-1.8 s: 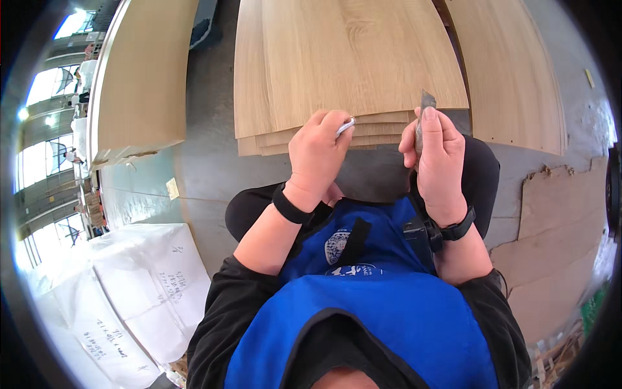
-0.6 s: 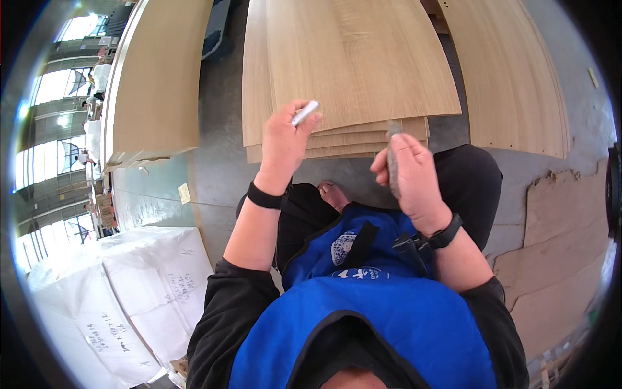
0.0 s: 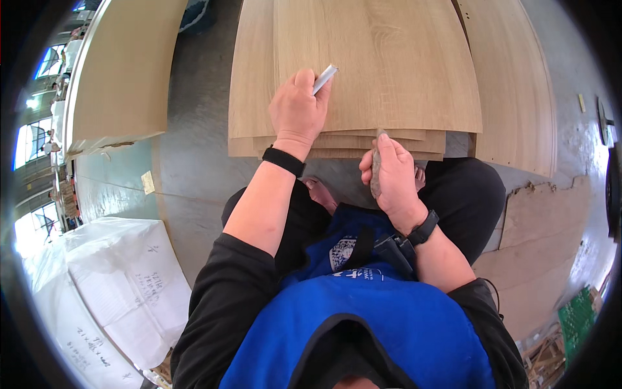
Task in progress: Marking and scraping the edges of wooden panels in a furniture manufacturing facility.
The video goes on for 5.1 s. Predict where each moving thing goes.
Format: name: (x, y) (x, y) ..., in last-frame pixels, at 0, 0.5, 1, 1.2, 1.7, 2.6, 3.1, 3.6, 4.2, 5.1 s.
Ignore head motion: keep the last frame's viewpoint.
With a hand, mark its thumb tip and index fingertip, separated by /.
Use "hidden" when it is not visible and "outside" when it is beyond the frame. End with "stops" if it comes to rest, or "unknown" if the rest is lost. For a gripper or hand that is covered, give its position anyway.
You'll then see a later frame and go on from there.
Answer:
white marker stick: (324, 80) (328, 80) (328, 79) (327, 80) (325, 78) (326, 76) (326, 77) (331, 75) stops
gray scraper knife: (377, 161) (379, 164) (375, 160) (365, 169) (366, 160) (366, 159) (354, 158) (391, 149) (389, 147) (397, 138)
right hand: (384, 135)/(370, 148) (385, 138)/(371, 157) (384, 134)/(369, 153) (374, 140)/(361, 159) (376, 132)/(362, 149) (375, 127)/(359, 146) (368, 129)/(354, 143) (385, 148)/(391, 133) (390, 151)/(390, 139) (399, 147)/(398, 134)

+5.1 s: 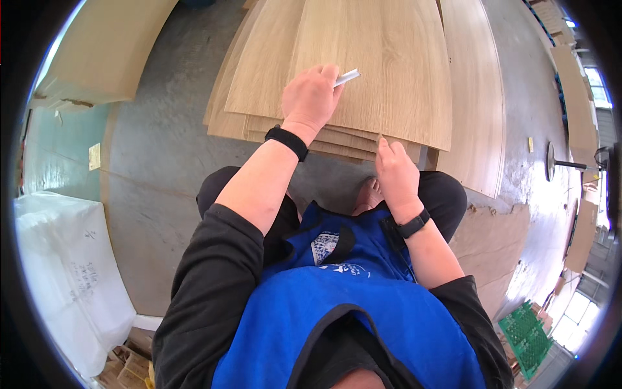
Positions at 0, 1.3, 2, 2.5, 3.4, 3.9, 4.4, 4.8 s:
gray scraper knife: (379, 146) (371, 143) (439, 107) (372, 120) (372, 126) (385, 131) (403, 156) (381, 149)
right hand: (380, 154)/(381, 142) (367, 147)/(371, 135) (448, 115)/(442, 103) (387, 117)/(381, 117) (388, 124)/(385, 121) (400, 128)/(394, 127) (408, 171)/(403, 153) (380, 158)/(381, 143)

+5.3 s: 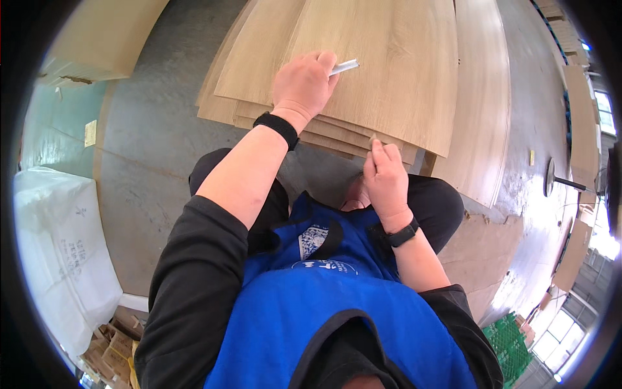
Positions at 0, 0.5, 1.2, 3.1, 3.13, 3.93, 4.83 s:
gray scraper knife: (373, 145) (336, 148) (349, 133) (396, 139) (400, 140) (377, 136) hidden
right hand: (369, 153)/(373, 140) (340, 158)/(343, 141) (350, 143)/(354, 130) (397, 149)/(396, 141) (401, 151)/(400, 143) (378, 154)/(380, 139) (380, 138)/(380, 138)

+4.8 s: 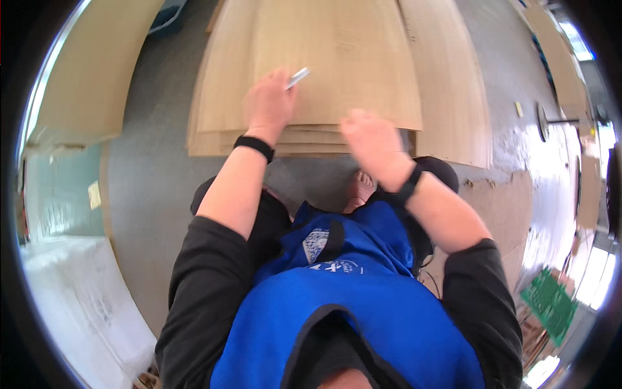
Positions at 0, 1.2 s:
white marker stick: (297, 78) (278, 78)
left hand: (292, 84)/(285, 83) (277, 82)/(269, 81)
right hand: (353, 132)/(354, 132) (408, 145)/(409, 132)

